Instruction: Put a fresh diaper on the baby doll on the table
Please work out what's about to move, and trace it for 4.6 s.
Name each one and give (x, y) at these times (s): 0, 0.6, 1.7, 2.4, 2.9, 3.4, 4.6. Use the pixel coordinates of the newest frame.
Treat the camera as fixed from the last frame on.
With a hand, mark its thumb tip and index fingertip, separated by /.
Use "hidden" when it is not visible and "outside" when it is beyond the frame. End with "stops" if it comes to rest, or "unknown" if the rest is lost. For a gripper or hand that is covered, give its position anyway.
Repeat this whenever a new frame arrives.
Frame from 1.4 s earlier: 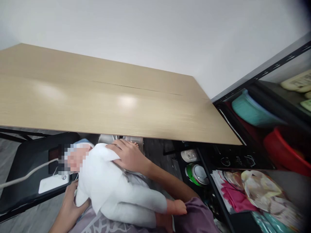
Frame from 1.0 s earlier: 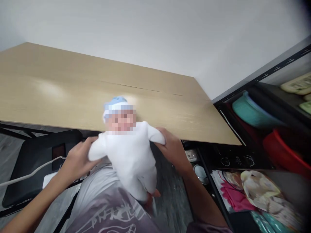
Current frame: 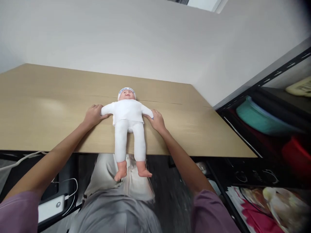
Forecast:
baby doll in white outfit: (128, 120) (128, 97) stops
white disposable diaper: (139, 184) (139, 184) (139, 184) (139, 184) (136, 178) (133, 185) (128, 159)
left hand: (111, 113)/(103, 110) (114, 93)/(107, 90) (102, 89)/(96, 85) (110, 181)/(113, 165) unknown
right hand: (144, 113)/(147, 112) (141, 96)/(144, 94) (146, 101)/(152, 92) (153, 173)/(156, 162) (141, 170)/(141, 172) unknown

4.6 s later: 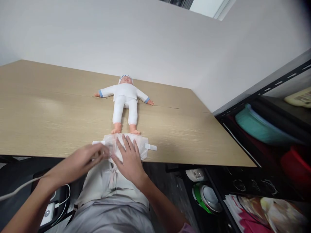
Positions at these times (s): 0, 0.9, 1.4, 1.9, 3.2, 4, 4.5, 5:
baby doll in white outfit: (125, 98) (125, 94) (124, 89) (126, 91) (125, 99) (124, 110) stops
white disposable diaper: (125, 167) (127, 163) (125, 138) (124, 118) (125, 117) (125, 114) (126, 99) (125, 111)
left hand: (106, 154)/(110, 154) (135, 112)/(142, 109) (137, 98)/(139, 91) (137, 102)/(139, 95) (104, 122)/(117, 122) (117, 117)/(118, 116) unknown
right hand: (112, 155)/(116, 138) (117, 140)/(115, 128) unknown

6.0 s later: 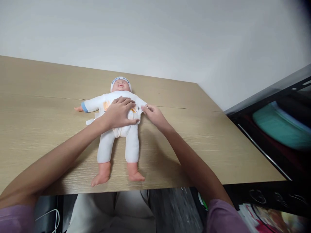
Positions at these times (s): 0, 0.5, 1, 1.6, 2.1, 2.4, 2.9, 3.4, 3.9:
white disposable diaper: (121, 123) (119, 119) (114, 121) (118, 123) (118, 122) (114, 122) (119, 121) (120, 118) (119, 119)
left hand: (138, 120)/(136, 109) (109, 110)/(105, 100) (97, 119)/(87, 123) (112, 101)/(108, 111) (112, 104)/(107, 106) (107, 104)/(103, 104) (118, 136)/(109, 136) (116, 132)/(114, 132) (116, 130)/(104, 123)
right hand: (139, 105)/(146, 113) (132, 119)/(127, 109) (109, 112)/(107, 106) (109, 109)/(109, 99) (115, 106)/(112, 98) (122, 116)/(116, 115) (125, 138)/(126, 135) (122, 134)/(124, 133) (126, 130)/(132, 125)

